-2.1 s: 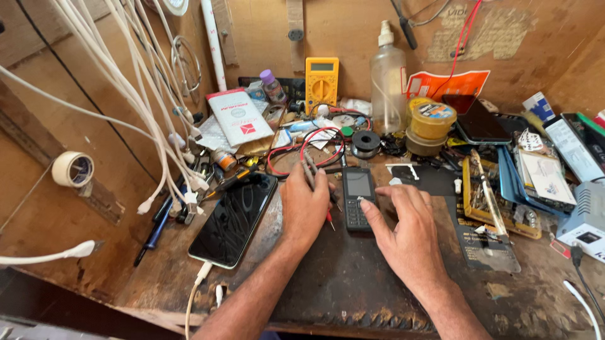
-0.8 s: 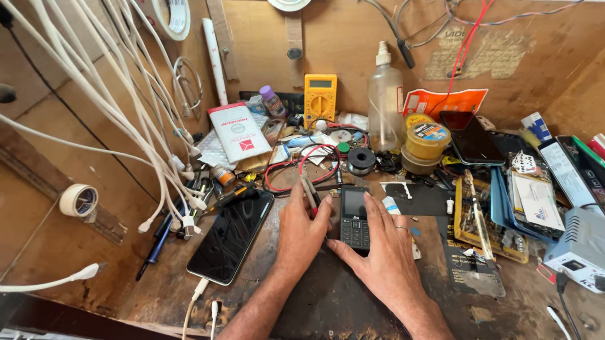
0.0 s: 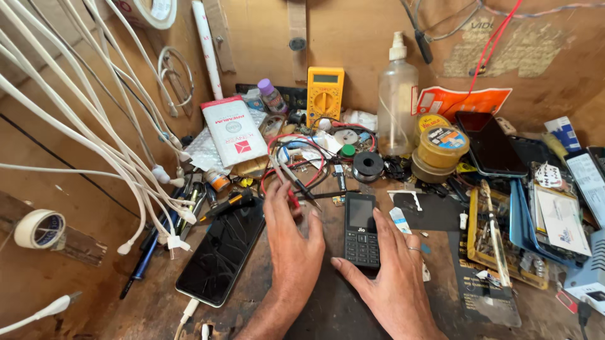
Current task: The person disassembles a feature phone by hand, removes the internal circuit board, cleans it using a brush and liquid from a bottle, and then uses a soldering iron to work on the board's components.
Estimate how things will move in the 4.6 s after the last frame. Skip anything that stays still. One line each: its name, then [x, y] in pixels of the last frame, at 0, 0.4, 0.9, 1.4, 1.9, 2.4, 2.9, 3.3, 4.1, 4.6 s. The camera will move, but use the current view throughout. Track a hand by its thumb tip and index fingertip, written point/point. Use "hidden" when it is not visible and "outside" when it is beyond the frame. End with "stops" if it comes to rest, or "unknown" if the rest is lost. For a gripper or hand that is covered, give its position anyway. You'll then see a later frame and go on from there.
black feature phone: [361, 231] [363, 226] [375, 209] [372, 224] [373, 219] [372, 226] [367, 228] [370, 229] [363, 232] [368, 234]
blue and white metal pry tool: [400, 221] [400, 221] hidden hidden hidden hidden hidden hidden [413, 237] [405, 237]
left hand: [311, 211]/[288, 181] [342, 217]/[337, 190] [371, 199]/[352, 180] [385, 222]/[356, 204] [361, 203]/[366, 193] [371, 215]/[365, 196] [376, 220]/[362, 193] [387, 223]/[367, 207] [361, 219]/[350, 186] [366, 222]/[359, 196]
right hand: [337, 263]/[380, 212] [350, 257]/[382, 204] [362, 241]/[396, 189] [352, 266]/[399, 214] [381, 254]/[393, 228] [383, 241]/[385, 221] [379, 248]/[384, 216] [377, 251]/[384, 219] [409, 241]/[421, 239] [394, 232]/[400, 217]

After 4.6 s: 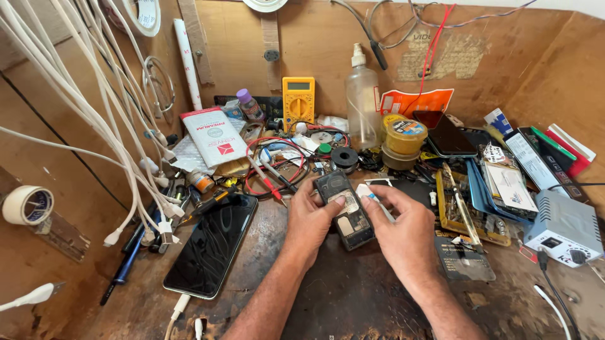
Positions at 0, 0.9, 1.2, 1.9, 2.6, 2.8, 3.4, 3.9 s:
blue and white metal pry tool: [375, 203] [370, 205] [368, 206] [375, 214] [377, 227] [375, 227] [372, 224] [367, 222]
left hand: [343, 198]/[334, 179] [341, 200]/[331, 181] [342, 202]/[333, 180] [341, 201]/[341, 189] [334, 196]/[331, 181] [332, 195]/[330, 182] stops
right hand: [366, 201]/[370, 190] [360, 199]/[362, 189] [364, 200]/[361, 200] [372, 206]/[365, 200] [367, 224]/[369, 209] [364, 222]/[367, 208] [362, 222]/[366, 207] [364, 220]/[359, 214]

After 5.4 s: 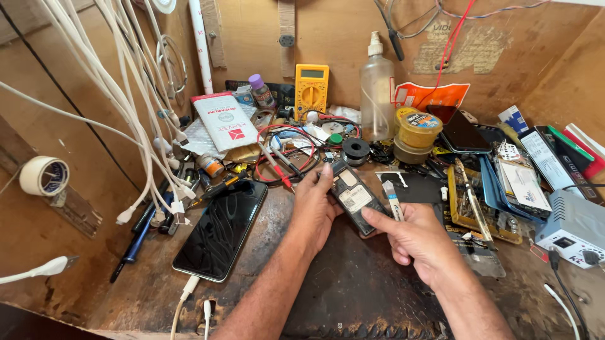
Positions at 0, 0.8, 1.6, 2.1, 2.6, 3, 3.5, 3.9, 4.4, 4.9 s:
black feature phone: [354, 197] [343, 192] [346, 197] stops
blue and white metal pry tool: [393, 201] [409, 204] [415, 195] [375, 188] [375, 188] [370, 190] [369, 188] [369, 187] [369, 185] [390, 176]
left hand: [326, 165]/[339, 166] [306, 165]/[325, 165] [309, 164]/[329, 165] [312, 165]/[334, 162] [313, 164]/[334, 163] [315, 165]/[333, 164] [310, 169]/[328, 167] [312, 169]/[329, 166] [311, 169]/[330, 166] [316, 163]/[338, 160]
right hand: [369, 214]/[375, 223] [383, 230]/[388, 222] [399, 195]/[406, 200] [368, 188]/[369, 174] [366, 186]/[367, 172] [362, 187]/[363, 173] [359, 187]/[358, 175] [358, 186]/[358, 174] [363, 182]/[360, 174] [384, 178]/[387, 176]

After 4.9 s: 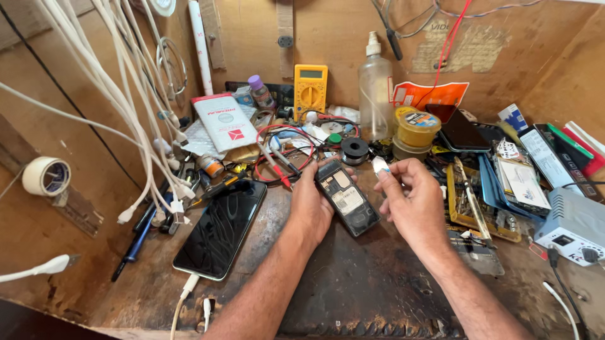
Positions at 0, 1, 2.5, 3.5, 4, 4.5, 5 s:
blue and white metal pry tool: [387, 174] [363, 183] [367, 178] [366, 184] [366, 187] [370, 191] [369, 192]
left hand: [314, 161]/[336, 158] [323, 161]/[346, 163] [319, 161]/[344, 164] [318, 161]/[342, 165] [319, 165]/[342, 170] [318, 158]/[340, 167] [325, 160]/[350, 166]
right hand: [381, 175]/[384, 174] [357, 181]/[358, 171] [364, 179]/[360, 169] [353, 177]/[354, 169] [358, 184]/[358, 171] [361, 186]/[363, 173] [361, 185]/[363, 173]

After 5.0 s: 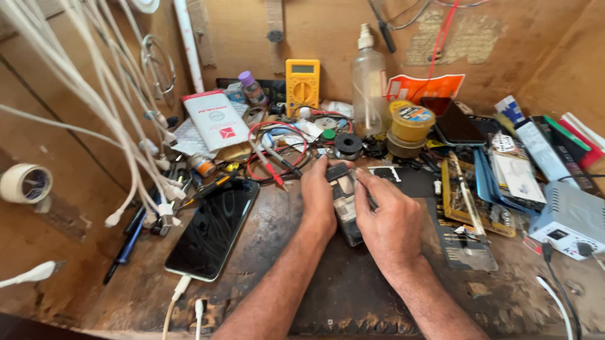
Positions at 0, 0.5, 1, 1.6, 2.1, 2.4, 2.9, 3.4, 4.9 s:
black feature phone: [344, 203] [350, 204] [350, 203] [347, 202] [348, 203] [345, 199] [343, 195] [346, 195] [355, 185]
blue and white metal pry tool: [366, 192] [363, 182] [384, 191] [380, 199] [374, 200] [381, 202] [372, 202] [384, 200] [411, 197]
left hand: [322, 158]/[347, 165] [319, 158]/[346, 165] [318, 154]/[347, 164] [314, 154]/[345, 161] [317, 152]/[344, 163] [310, 152]/[338, 158] [308, 148]/[337, 158] [301, 148]/[334, 159] [333, 149]/[353, 168]
right hand: [358, 185]/[360, 173] [356, 179]/[353, 171] [382, 187]/[378, 179] [375, 202]/[375, 190] [368, 203]/[370, 196] [377, 195]/[370, 193] [338, 223]/[366, 198] [354, 215]/[378, 199] [386, 204]/[398, 160]

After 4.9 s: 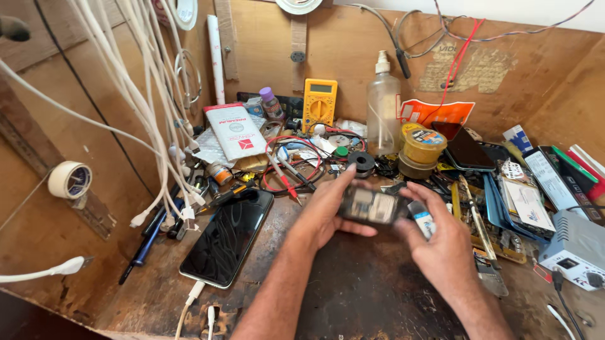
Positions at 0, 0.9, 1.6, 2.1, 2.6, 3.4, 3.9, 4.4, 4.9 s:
black feature phone: [370, 205] [360, 187] [363, 188] stops
blue and white metal pry tool: [423, 220] [418, 203] [391, 217] [371, 223] [373, 221] [376, 217] [371, 223] [372, 229] [398, 206]
left hand: [351, 169]/[368, 188] [343, 172]/[365, 170] [347, 177]/[360, 159] [349, 177]/[363, 159] [350, 179]/[361, 160] [352, 179]/[364, 171] [352, 181]/[368, 172] [352, 186]/[366, 175] [355, 189]/[360, 174]
right hand: [399, 225]/[413, 184] [414, 209]/[408, 202] [388, 222]/[388, 209] [368, 229]/[366, 215] [366, 229]/[364, 217] [377, 229]/[373, 212] [379, 239]/[371, 222] [381, 244]/[375, 230] [398, 208]/[399, 200]

